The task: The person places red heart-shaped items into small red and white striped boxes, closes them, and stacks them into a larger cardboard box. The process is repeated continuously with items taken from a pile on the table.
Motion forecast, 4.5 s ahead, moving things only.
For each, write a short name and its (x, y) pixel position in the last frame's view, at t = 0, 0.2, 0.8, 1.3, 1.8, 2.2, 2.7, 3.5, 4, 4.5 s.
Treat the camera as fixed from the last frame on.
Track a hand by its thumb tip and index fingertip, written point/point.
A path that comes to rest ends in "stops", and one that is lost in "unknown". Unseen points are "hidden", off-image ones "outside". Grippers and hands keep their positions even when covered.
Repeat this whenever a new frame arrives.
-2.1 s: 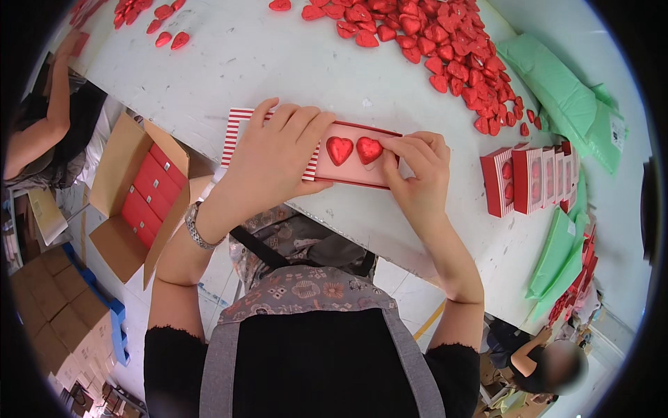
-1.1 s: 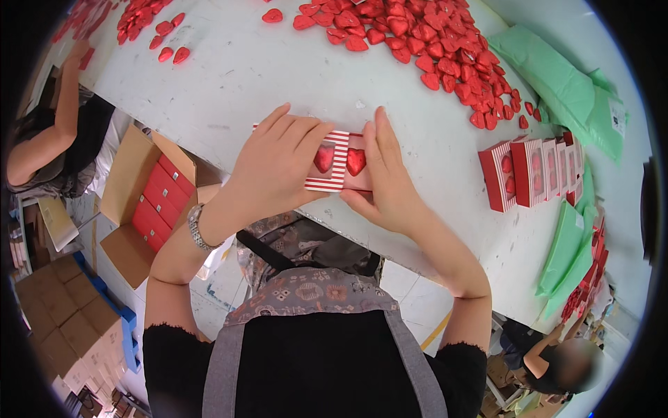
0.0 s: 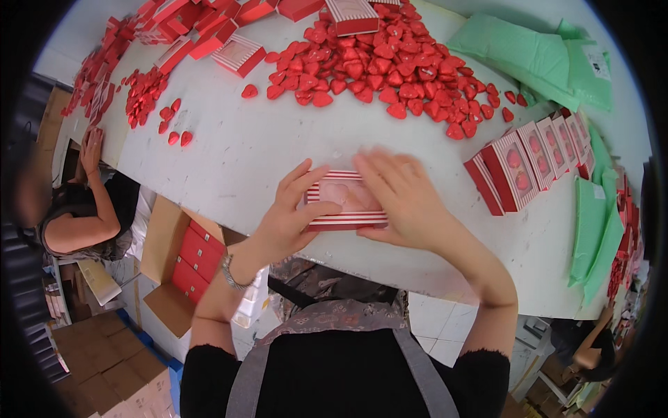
red striped gift box: (347, 201) (333, 201) (321, 208) (313, 211) (305, 206) (314, 207) (316, 206) (316, 206) (315, 202) (316, 207)
red foil heart: hidden hidden hidden (366, 148) (325, 205) (322, 198) (326, 204) stops
red foil heart: hidden hidden hidden hidden hidden hidden (385, 125) (355, 277) (384, 192) (359, 201)
left hand: (321, 221)/(339, 202) (303, 233)/(285, 184) (295, 237)/(294, 177) (326, 233)/(324, 181) (333, 227)/(323, 172) (332, 229)/(324, 174) (328, 228)/(325, 173) (327, 227)/(325, 175) (328, 221)/(323, 172) (329, 232)/(327, 177)
right hand: (372, 223)/(360, 164) (351, 226)/(340, 172) (364, 240)/(361, 177) (372, 155)/(371, 144) (344, 212)/(341, 193) (332, 208)/(331, 193) (389, 122)/(386, 112) (355, 284)/(338, 274) (372, 202)/(377, 178) (361, 206)/(355, 186)

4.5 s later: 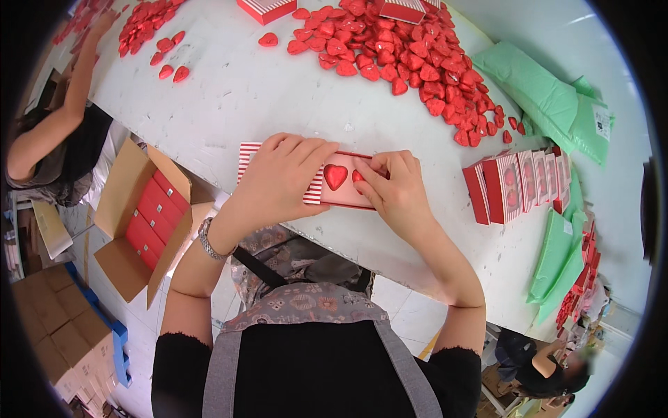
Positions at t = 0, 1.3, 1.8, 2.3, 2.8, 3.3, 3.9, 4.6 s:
red striped gift box: (315, 176) (499, 183) (522, 175) stops
red striped gift box: hidden outside (387, 156) (316, 173) (301, 184) (300, 174) stops
red foil heart: (335, 176) (506, 172) hidden hidden hidden hidden hidden hidden
red foil heart: (359, 179) (507, 199) hidden hidden hidden hidden hidden hidden
red foil heart: hidden hidden hidden hidden (401, 86) (390, 92) (316, 168) (321, 170)
left hand: (321, 205)/(336, 146) (424, 10)/outside (325, 181)/(374, 148) (282, 192)/(269, 127) (296, 207)/(313, 146) (310, 205)/(319, 146) (315, 201)/(312, 141) (310, 201)/(313, 140)
right hand: (359, 184)/(359, 163) (485, 218)/(518, 193) (394, 195)/(421, 129) (320, 206)/(338, 150) (329, 215)/(340, 155) (387, 105)/(390, 83) (329, 186)/(322, 174) (356, 173)/(349, 160)

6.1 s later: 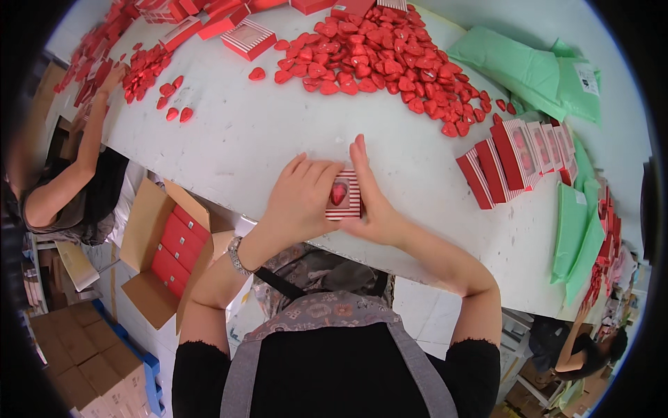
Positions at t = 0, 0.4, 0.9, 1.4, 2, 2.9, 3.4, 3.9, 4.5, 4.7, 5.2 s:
red striped gift box: (327, 194) (551, 150) (506, 244) stops
red striped gift box: (248, 40) (247, 37) (324, 160) (322, 194) (280, 202) (273, 183) (270, 182) (275, 185) (277, 185) (277, 187) (288, 189)
red foil heart: (257, 74) (257, 74) (257, 74) (257, 74) (257, 74) (257, 74) (257, 74) (264, 95) (308, 178) (313, 180) (318, 186)
left hand: (340, 213)/(343, 165) (270, 38)/(241, 29) (286, 182)/(317, 152) (316, 219)/(296, 167) (279, 229)/(283, 173) (310, 211)/(298, 158) (311, 209)/(301, 160) stops
right hand: (333, 231)/(347, 151) (529, 170)/(555, 150) (370, 205)/(369, 149) (330, 220)/(324, 167) (335, 231)/(331, 172) (315, 185)/(313, 174) (308, 198)/(307, 182) (284, 105)/(278, 92) (341, 194)/(336, 183) (338, 206)/(334, 181) (332, 213)/(327, 179)

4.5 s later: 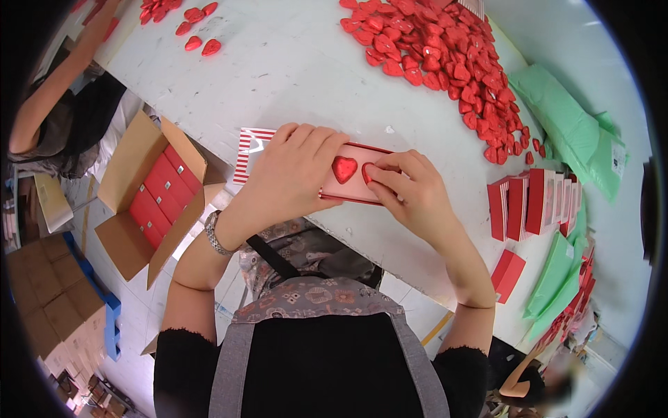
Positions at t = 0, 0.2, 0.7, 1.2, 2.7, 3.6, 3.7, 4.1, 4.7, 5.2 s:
red striped gift box: (507, 275) (507, 275) (507, 275) (507, 275) (507, 275) (407, 147) (414, 148) (433, 152) (141, 223) (163, 228)
red striped gift box: (318, 165) (316, 166) (324, 168) (341, 169) (252, 228) (140, 209) (139, 213) (142, 212) (132, 211) (132, 211)
left hand: (334, 197)/(345, 139) (333, 197)/(344, 136) (338, 196)/(347, 139) (360, 196)/(374, 143) (230, 228)/(228, 189) (133, 205)/(132, 203) (133, 217)/(130, 216) (154, 210)/(137, 208) (142, 220)/(133, 214) (166, 228)/(154, 224)
right hand: (375, 186)/(374, 173) (366, 197)/(373, 171) (353, 199)/(364, 166) (370, 203)/(389, 133) (276, 269)/(269, 219) (365, 175)/(390, 115) (367, 168)/(389, 112) (364, 161)/(393, 116) (171, 239)/(153, 206) (220, 213)/(209, 194)

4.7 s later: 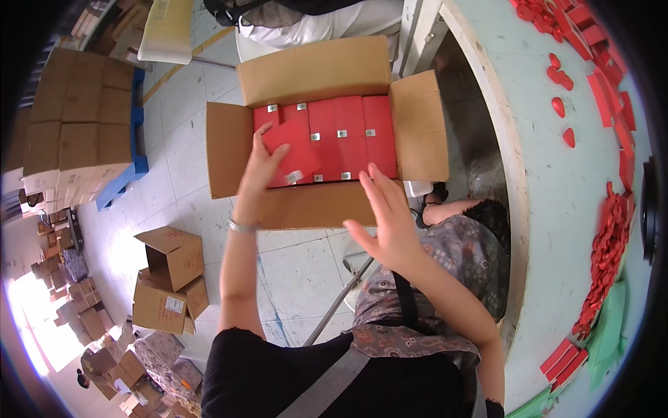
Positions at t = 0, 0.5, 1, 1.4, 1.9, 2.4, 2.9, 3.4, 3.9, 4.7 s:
red striped gift box: (573, 368) (573, 368) (573, 368) (571, 357) (562, 355) (551, 314) (290, 130) (274, 126) (265, 128) (265, 128)
red striped gift box: hidden hidden (579, 380) (576, 371) (561, 373) (565, 325) (310, 117) (294, 122) stops
red striped gift box: hidden hidden hidden hidden (561, 374) (567, 313) (565, 291) (567, 304) (573, 299) (313, 121)
left hand: (288, 149)/(276, 129) (279, 162)/(267, 147) (311, 126)/(290, 106) (545, 336)/(548, 324) (564, 349)/(564, 340) (566, 317)/(558, 296) (302, 119)/(296, 114) (283, 133)/(260, 121) (301, 158)/(296, 138) (312, 120)/(310, 102)
right hand: (354, 223)/(370, 175) (418, 234)/(425, 209) (552, 369)/(565, 375) (557, 358)/(579, 355) (549, 376)/(567, 363) (549, 329)/(565, 296) (561, 326)/(561, 291) (566, 334)/(566, 304) (563, 332)/(567, 298) (484, 301)/(492, 272)

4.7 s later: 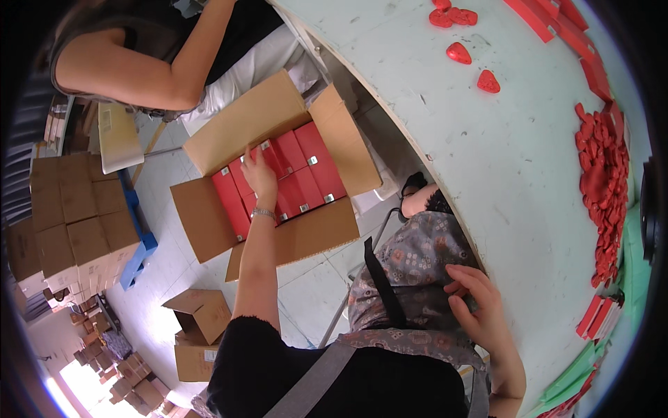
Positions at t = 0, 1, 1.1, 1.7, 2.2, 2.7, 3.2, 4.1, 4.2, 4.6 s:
red striped gift box: hidden (595, 307) (591, 304) (583, 315) (575, 318) (564, 310) (547, 277) (553, 248) (554, 252) (276, 194)
red striped gift box: hidden hidden hidden (599, 311) (584, 326) (570, 312) (562, 257) stops
red striped gift box: hidden hidden hidden hidden hidden (596, 292) (565, 290) stops
red striped gift box: hidden hidden hidden hidden (586, 330) (577, 319) (577, 319) (569, 282) (570, 284) (601, 307)
left hand: (267, 161)/(259, 147) (523, 279)/(545, 241) (554, 321)/(572, 286) (594, 325)/(593, 316) (602, 311)/(588, 314) (604, 286)/(588, 278) (555, 295)/(582, 231) (553, 250)/(551, 215) (553, 252)/(551, 216) (268, 195)/(262, 184)
right hand: (450, 299)/(449, 268) (602, 303)/(612, 308) (597, 298)/(609, 299) (598, 310)/(600, 309) (582, 331)/(582, 324) (575, 314)/(575, 289) (571, 276)/(591, 267) (582, 300)/(588, 272) (583, 300)/(589, 273) (600, 333)/(608, 318)

